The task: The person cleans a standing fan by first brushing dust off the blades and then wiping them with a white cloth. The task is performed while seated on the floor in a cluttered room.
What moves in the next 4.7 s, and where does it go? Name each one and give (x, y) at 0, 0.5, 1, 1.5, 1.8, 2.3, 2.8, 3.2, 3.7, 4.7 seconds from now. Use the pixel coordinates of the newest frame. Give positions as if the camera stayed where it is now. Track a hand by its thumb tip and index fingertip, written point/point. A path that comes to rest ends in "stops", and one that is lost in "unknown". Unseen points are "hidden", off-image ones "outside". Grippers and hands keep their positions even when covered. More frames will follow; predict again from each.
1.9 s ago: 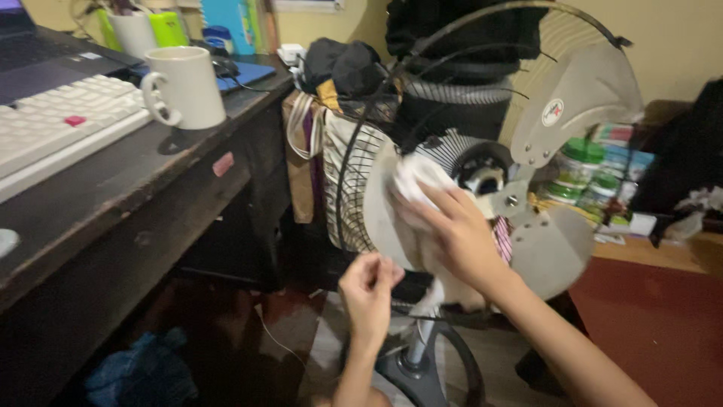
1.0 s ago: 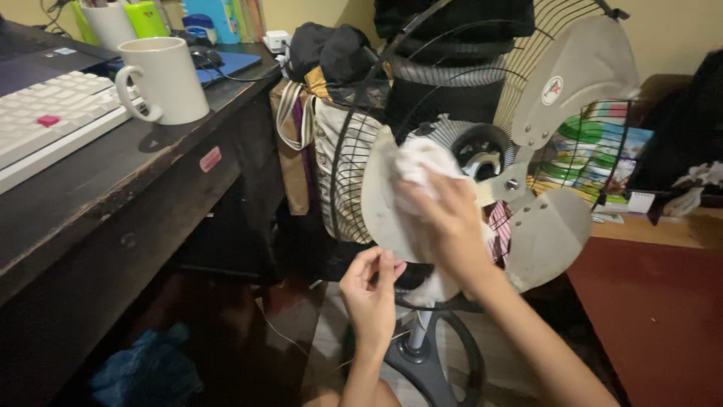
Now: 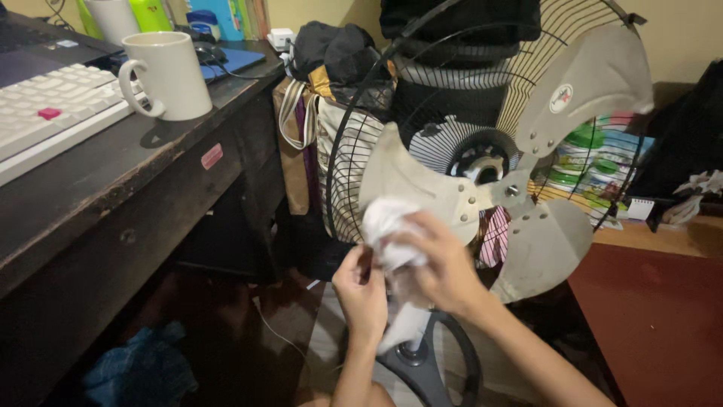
white cloth: (400, 251) (417, 235) (433, 254) (467, 287) (491, 289) (513, 278) (450, 279) (422, 268) (512, 244) (534, 197)
left hand: (379, 250)/(377, 238) (373, 240)/(374, 232) (372, 246)/(385, 243) (368, 246)/(377, 240) (391, 284)/(388, 271) (449, 315)/(445, 313) (362, 240)/(357, 231) (365, 240)/(367, 224) (365, 243)/(376, 228) (374, 243)/(370, 227)
right hand: (419, 246)/(388, 215) (432, 237)/(410, 203) (453, 267)/(427, 246) (484, 268)/(463, 267) (501, 256)/(490, 259) (536, 233)/(536, 211) (467, 278)/(452, 247) (433, 300)/(415, 270) (477, 285)/(467, 264) (538, 223)/(530, 186)

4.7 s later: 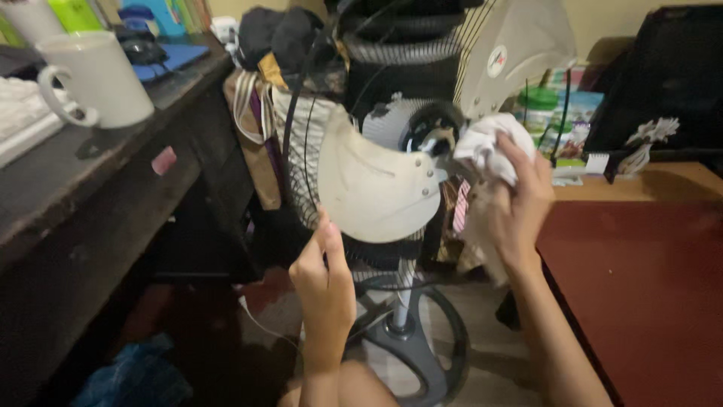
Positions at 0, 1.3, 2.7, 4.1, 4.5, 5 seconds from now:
white cloth: (488, 164) (530, 148) (419, 208) (435, 202) (459, 206) (446, 232)
left hand: (327, 227)/(325, 210) (368, 290)/(371, 298) (331, 223)/(333, 209) (332, 259)/(355, 250) (338, 259)/(358, 262) (335, 263)/(358, 260)
right hand: (494, 189)/(483, 153) (567, 123)/(574, 95) (425, 194)/(436, 158) (440, 217)/(438, 181) (465, 220)/(460, 191) (458, 252)/(451, 222)

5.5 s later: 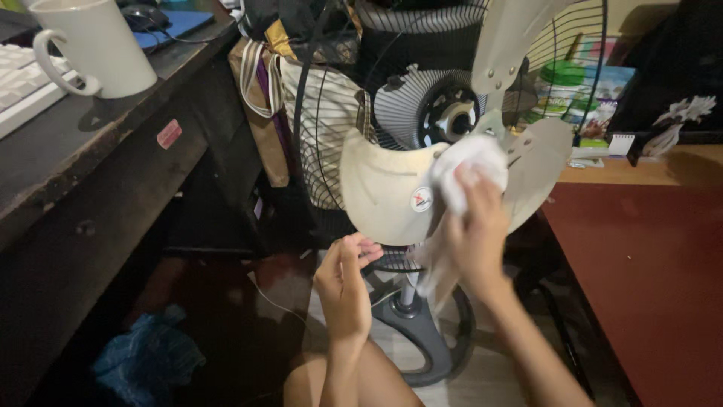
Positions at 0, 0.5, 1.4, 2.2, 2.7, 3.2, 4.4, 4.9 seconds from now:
white cloth: (461, 187) (437, 178) (406, 179) (361, 215) (372, 173) (347, 200) (360, 219) (352, 211)
three-blade metal fan rotor: (489, 132) (490, 126) (489, 127) (481, 129) (480, 129) (478, 135) (478, 134) (472, 128)
left hand: (345, 241)/(369, 239) (342, 242)/(366, 239) (327, 247)/(370, 234) (331, 256)/(371, 244) (334, 246)/(364, 227) (350, 224)/(350, 212) (355, 234)/(354, 235) (354, 235)/(354, 234)
right hand: (460, 215)/(458, 177) (434, 185)/(441, 150) (411, 182)/(418, 156) (372, 235)/(354, 207) (374, 188)/(360, 155) (349, 207)/(336, 176) (383, 216)/(361, 188) (367, 218)/(349, 188)

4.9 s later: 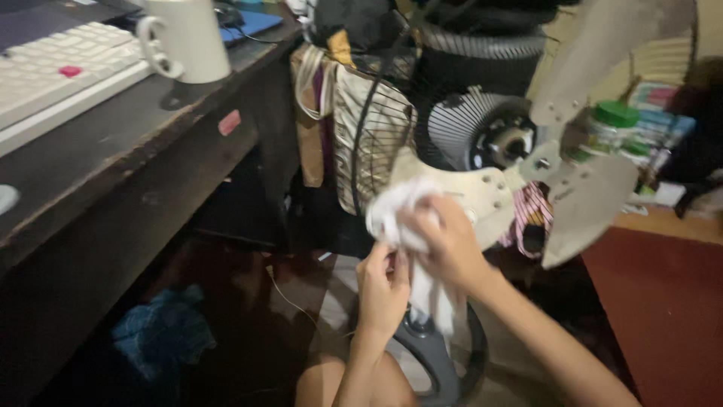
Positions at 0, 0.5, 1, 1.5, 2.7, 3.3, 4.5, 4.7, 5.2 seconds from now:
white cloth: (409, 226) (454, 217) (489, 197) (521, 201) (439, 223) (471, 261) (474, 225) (503, 246) (582, 215)
three-blade metal fan rotor: (541, 163) (539, 166) (548, 160) (550, 164) (551, 163) (549, 165) (546, 165) (544, 164) (543, 177)
left hand: (405, 249)/(405, 248) (409, 252)/(410, 254) (414, 240)/(416, 247) (411, 245)/(413, 247) (411, 243)/(411, 241) (410, 239)/(413, 243) (408, 237)/(411, 242) (404, 237)/(408, 241) (394, 231)/(397, 237)
right hand: (421, 235)/(412, 204) (453, 236)/(457, 206) (480, 215)/(484, 196) (516, 224)/(525, 200) (436, 254)/(451, 223) (468, 258)/(477, 238) (481, 236)/(488, 216) (521, 228)/(521, 211) (600, 191)/(615, 178)

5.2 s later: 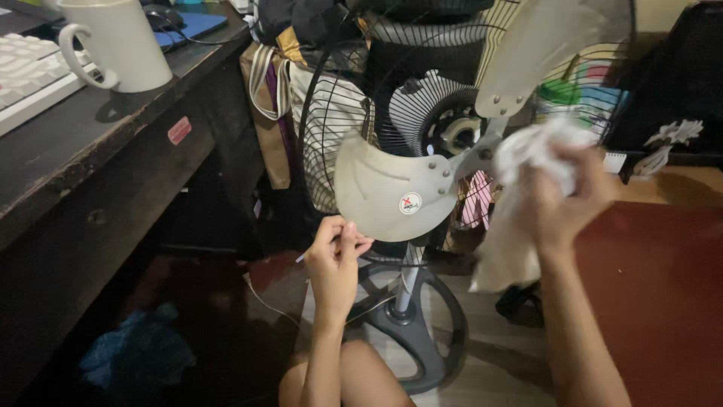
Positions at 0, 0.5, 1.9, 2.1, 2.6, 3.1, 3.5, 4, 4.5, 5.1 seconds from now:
white cloth: (525, 187) (393, 241) (383, 158) (450, 171) (543, 287) (506, 238) (511, 261) (560, 263) (506, 236) (430, 178)
three-blade metal fan rotor: (486, 154) (487, 143) (482, 141) (483, 129) (476, 166) (479, 149) (477, 153) (488, 141) (479, 145) (482, 139)
left hand: (350, 223)/(355, 228) (348, 216)/(355, 221) (356, 209)/(356, 206) (356, 208)/(356, 209) (327, 207)/(307, 182) (379, 253)/(377, 240) (360, 249)/(362, 254) (391, 245)/(377, 206) (388, 267)/(375, 232) (327, 145)/(323, 151)
right hand: (539, 161)/(550, 147) (392, 256)/(389, 231) (393, 136)/(400, 109) (455, 147)/(457, 122) (590, 246)/(572, 230) (530, 215)/(537, 206) (543, 219)/(546, 222) (616, 218)/(602, 200) (539, 179)/(518, 165) (444, 178)/(448, 159)

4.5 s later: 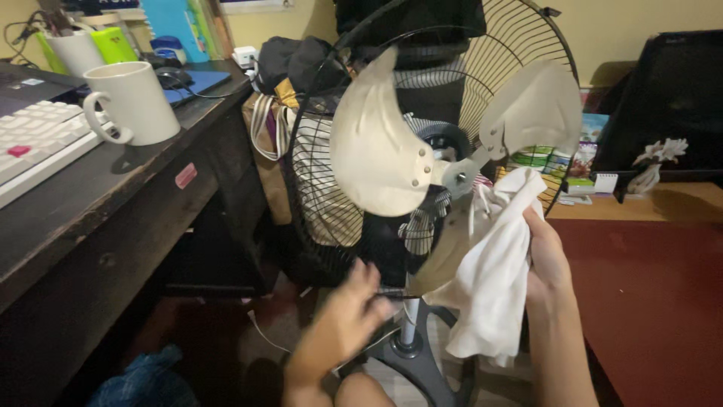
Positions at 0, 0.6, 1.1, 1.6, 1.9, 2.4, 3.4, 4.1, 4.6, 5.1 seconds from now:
white cloth: (497, 260) (418, 209) (431, 231) (443, 253) (424, 254) (415, 257) (432, 233) (412, 254) (390, 251) (385, 258)
left hand: (384, 295)/(371, 262) (320, 185)/(317, 191) (331, 232)/(330, 239) (336, 238)/(336, 243) (338, 243)/(336, 248) (343, 254)/(343, 259) (357, 265)/(357, 271) (360, 269)/(358, 273) stops
right hand: (522, 205)/(503, 193) (431, 209)/(433, 192) (433, 214)/(433, 193) (438, 221)/(439, 198) (429, 241)/(429, 218) (423, 251)/(419, 224) (436, 229)/(436, 204) (412, 246)/(414, 227) (400, 239)/(397, 218) (396, 252)/(394, 229)

